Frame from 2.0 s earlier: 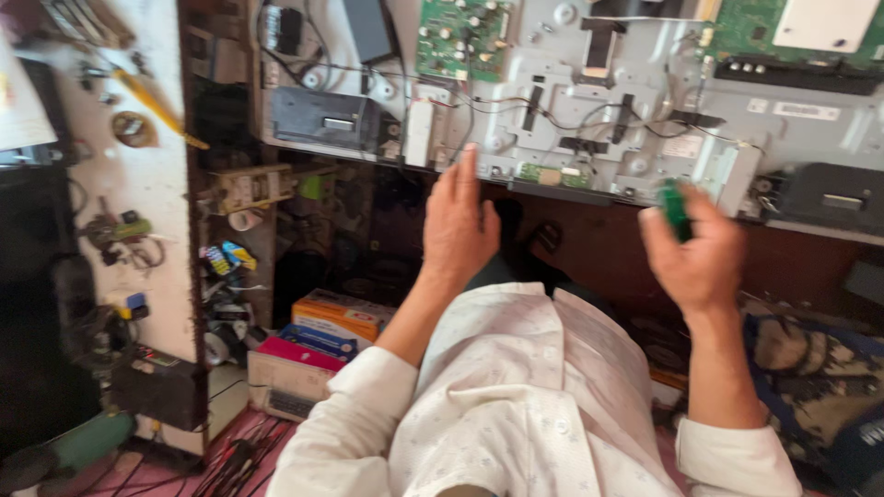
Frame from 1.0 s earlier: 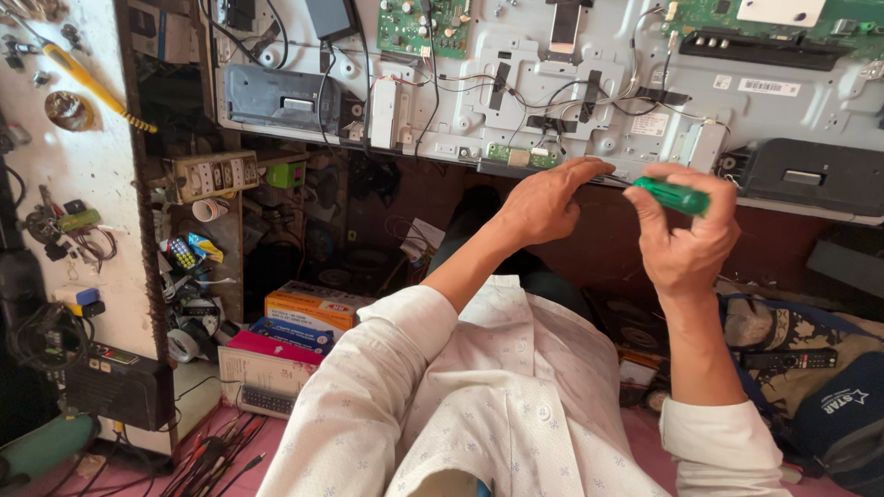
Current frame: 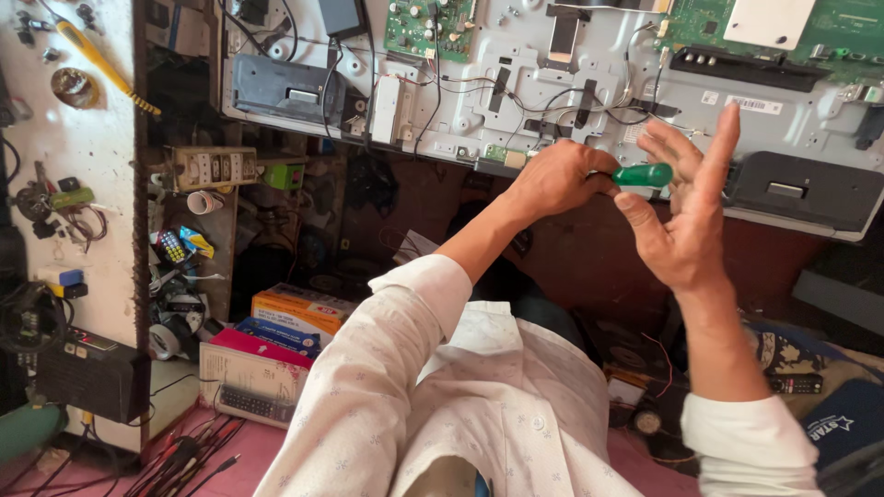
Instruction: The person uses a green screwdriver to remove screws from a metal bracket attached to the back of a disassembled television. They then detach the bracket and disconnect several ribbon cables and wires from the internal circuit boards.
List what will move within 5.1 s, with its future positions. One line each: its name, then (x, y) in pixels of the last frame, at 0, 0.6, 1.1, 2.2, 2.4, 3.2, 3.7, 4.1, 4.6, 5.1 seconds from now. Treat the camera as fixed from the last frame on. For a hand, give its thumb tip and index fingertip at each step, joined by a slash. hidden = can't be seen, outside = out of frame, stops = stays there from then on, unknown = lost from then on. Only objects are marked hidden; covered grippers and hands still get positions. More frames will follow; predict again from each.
green-handled screwdriver: (635, 175) (652, 179) (649, 177) (655, 168) (675, 176) (774, 261) (670, 208) (646, 191) (631, 184) (645, 173)
left hand: (608, 187)/(610, 177) (577, 169)/(602, 167) (561, 157)/(579, 143) (580, 217)/(589, 210) (581, 202)/(593, 201) (668, 156)/(653, 152) (512, 198)/(509, 192) (509, 210)/(507, 200) (634, 200)/(658, 161) (598, 150)/(609, 127)
right hand: (621, 195)/(649, 147) (612, 178)/(628, 156) (610, 172)/(634, 147) (612, 165)/(638, 141) (626, 169)/(656, 144) (718, 227)/(744, 232) (633, 189)/(639, 187) (605, 173)/(617, 173) (601, 186)/(611, 174) (589, 179)/(612, 165)

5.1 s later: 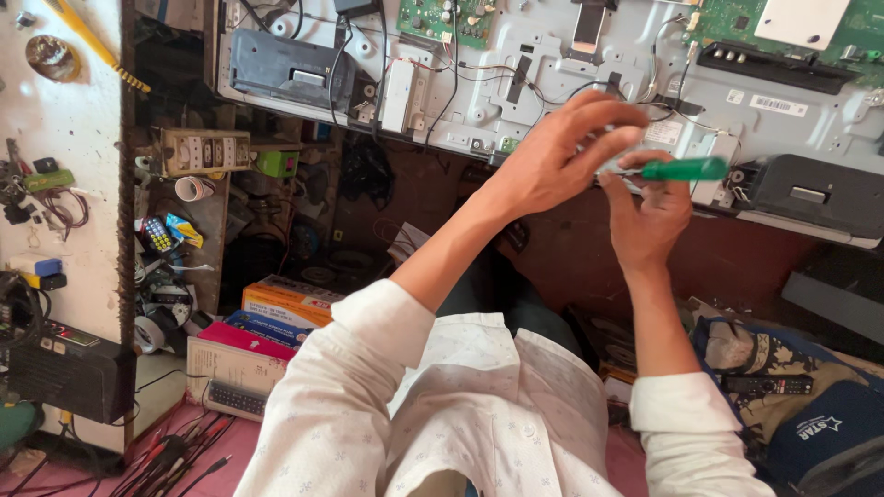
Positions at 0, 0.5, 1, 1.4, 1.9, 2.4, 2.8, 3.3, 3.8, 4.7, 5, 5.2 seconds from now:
green-handled screwdriver: (670, 170) (661, 180) (679, 170) (755, 208) (842, 236) (630, 173) (536, 137) (519, 146) (514, 134) (476, 138) (477, 140) (462, 144)
left hand: (629, 143)/(641, 118) (560, 208)/(563, 196) (570, 212)/(572, 201) (650, 183)/(650, 179) (638, 144)/(662, 104) (473, 201)/(466, 186) (469, 188)/(461, 171) (468, 172)/(458, 152) (462, 165)/(452, 137) (477, 151)/(479, 140) (480, 148)/(479, 134) (478, 149)/(488, 128)
right hand: (609, 174)/(635, 160) (616, 166)/(640, 143) (631, 167)/(658, 143) (697, 187)/(735, 173) (777, 201)/(820, 199) (577, 160)/(586, 157) (490, 138)/(504, 128) (481, 144)/(493, 136) (473, 134)/(483, 128) (461, 148)/(465, 109) (471, 152)/(449, 119) (484, 144)/(443, 129)

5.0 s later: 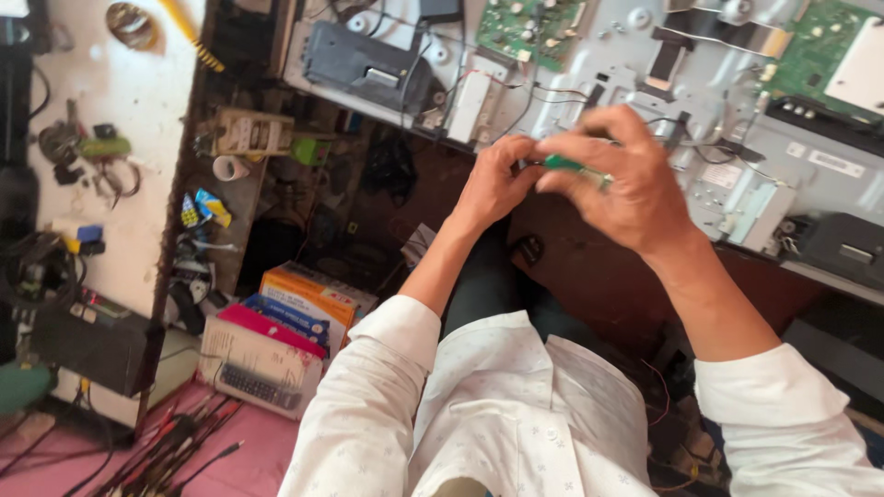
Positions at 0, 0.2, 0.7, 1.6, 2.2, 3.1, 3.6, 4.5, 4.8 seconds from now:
green-handled screwdriver: (564, 164) (552, 167) (569, 156) (568, 152) (571, 168) (628, 147) outside (691, 195) (683, 187)
black plastic cover strip: (570, 187) (570, 187) (570, 187) (570, 187) (570, 187) (570, 187) (579, 191) (595, 199) (593, 199)
left hand: (540, 167)/(542, 152) (541, 168)/(556, 149) (550, 165)/(545, 151) (582, 191)/(566, 198) (538, 173)/(527, 157) (554, 170)/(541, 142) (689, 192)/(710, 184) (592, 182)/(577, 193) (589, 184)/(571, 186)
right hand: (553, 175)/(542, 140) (573, 170)/(539, 151) (534, 171)/(550, 138) (537, 157)/(542, 132) (541, 161)/(553, 151) (587, 151)/(602, 125) (846, 248)/outside (648, 181)/(663, 172) (638, 172)/(647, 173)

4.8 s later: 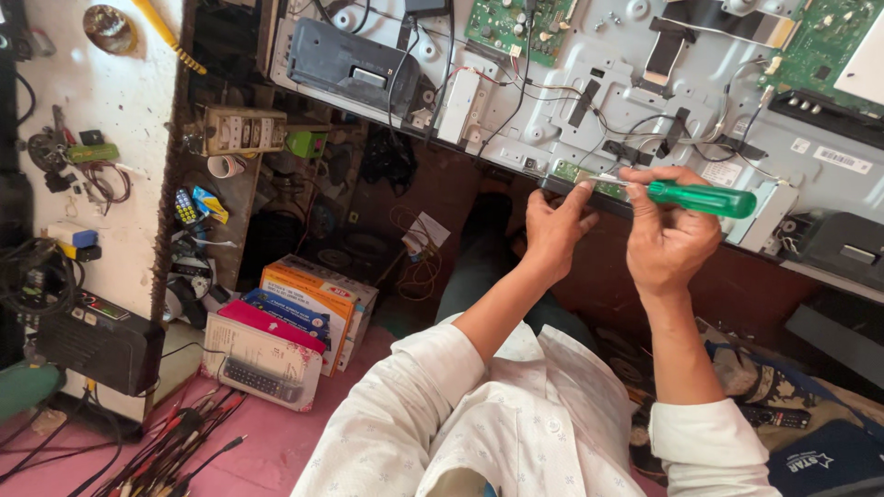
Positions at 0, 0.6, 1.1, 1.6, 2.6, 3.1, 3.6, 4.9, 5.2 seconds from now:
green-handled screwdriver: (680, 195) (748, 208) (815, 297) (787, 293) (604, 207) (616, 218) (600, 228) (617, 181) (608, 180)
black plastic cover strip: (591, 199) (600, 200) (621, 186) (652, 115) (649, 125) (650, 123) (643, 122) (675, 134) (675, 134)
left hand: (586, 184)/(568, 185) (587, 189)/(568, 190) (606, 179)/(595, 176) (649, 93)/(641, 99) (628, 87)/(619, 104) (630, 88)/(624, 104) (615, 89)/(602, 106) (536, 189)/(558, 165) (535, 189)/(556, 165)
right hand: (633, 178)/(642, 179) (698, 182)/(716, 183) (776, 276)/(798, 276) (740, 282)/(750, 280) (598, 208)/(614, 173) (615, 204)/(621, 181) (593, 227)/(603, 194) (594, 179)/(643, 158) (587, 177)/(629, 159)

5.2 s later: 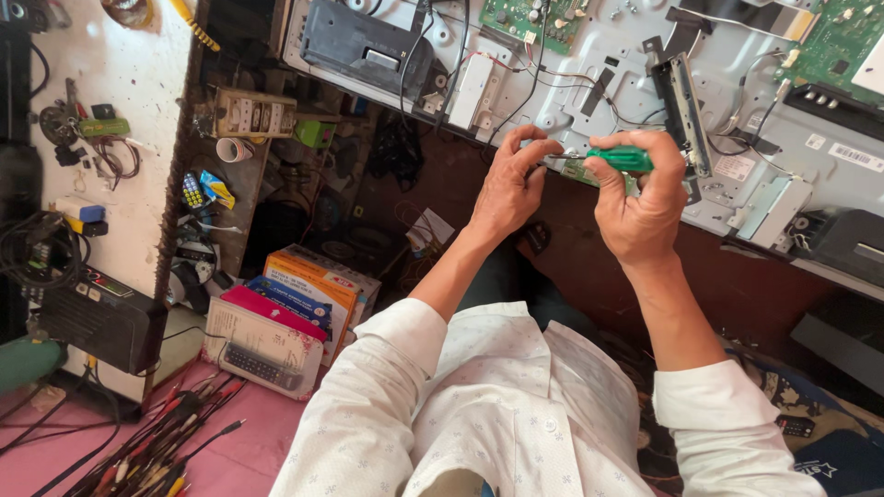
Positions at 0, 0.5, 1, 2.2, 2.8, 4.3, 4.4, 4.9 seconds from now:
green-handled screwdriver: (610, 159) (589, 165) hidden (579, 153) (568, 165) (835, 179) (845, 179) (845, 179)
left hand: (537, 175)/(559, 150) (539, 174)/(558, 150) (549, 171)/(566, 147) (542, 161)/(551, 146) (545, 165)/(554, 147) (729, 196)/(730, 198) (740, 188)/(751, 182) (569, 135)/(558, 102)
right hand: (589, 157)/(632, 137) (559, 167)/(599, 140) (546, 194)/(537, 162) (541, 150)/(555, 137) (544, 159)/(562, 141) (872, 194)/(883, 179) (870, 197)/(877, 183) (689, 164)/(702, 167)

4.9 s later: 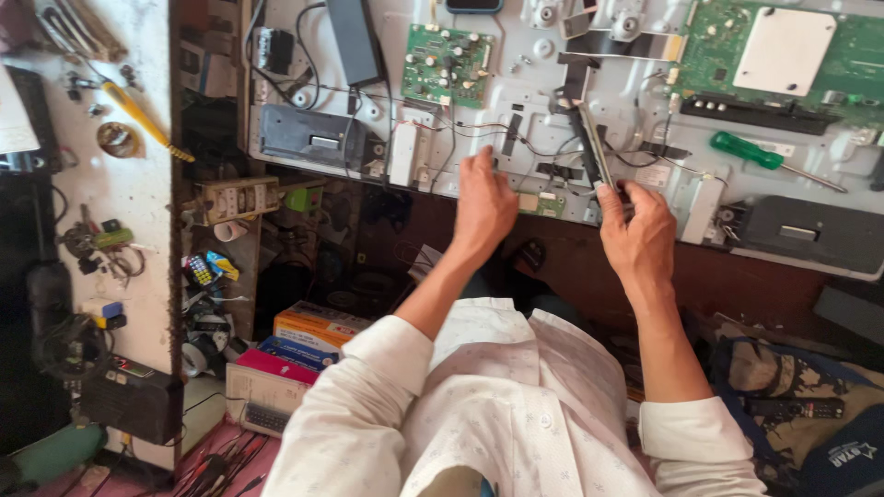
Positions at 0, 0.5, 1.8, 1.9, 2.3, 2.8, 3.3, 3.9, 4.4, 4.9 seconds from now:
black plastic cover strip: (591, 155) (599, 148) (627, 135) (631, 138) (635, 130) (635, 130) (627, 151) (610, 154) (533, 190) (535, 207)
metal bracket plate with small green circuit board: (550, 163) (548, 162) (558, 161) (562, 163) (571, 160) (572, 157) (559, 177) (546, 174) (539, 160) (537, 152)
left hand: (500, 175)/(486, 149) (504, 158)/(478, 154) (512, 133)/(512, 137) (514, 131)/(510, 135) (513, 122)/(513, 132) (514, 123)/(509, 130) (510, 159)/(510, 157) (501, 171)/(500, 157) (494, 173)/(490, 162) (495, 174)/(484, 167)
right hand: (601, 186)/(620, 184) (595, 183)/(607, 182) (633, 173)/(634, 165) (638, 172)/(634, 167) (645, 169)/(645, 160) (648, 167)/(642, 160) (625, 204)/(634, 185) (606, 200)/(616, 189) (554, 222)/(564, 203) (601, 164)/(606, 158)

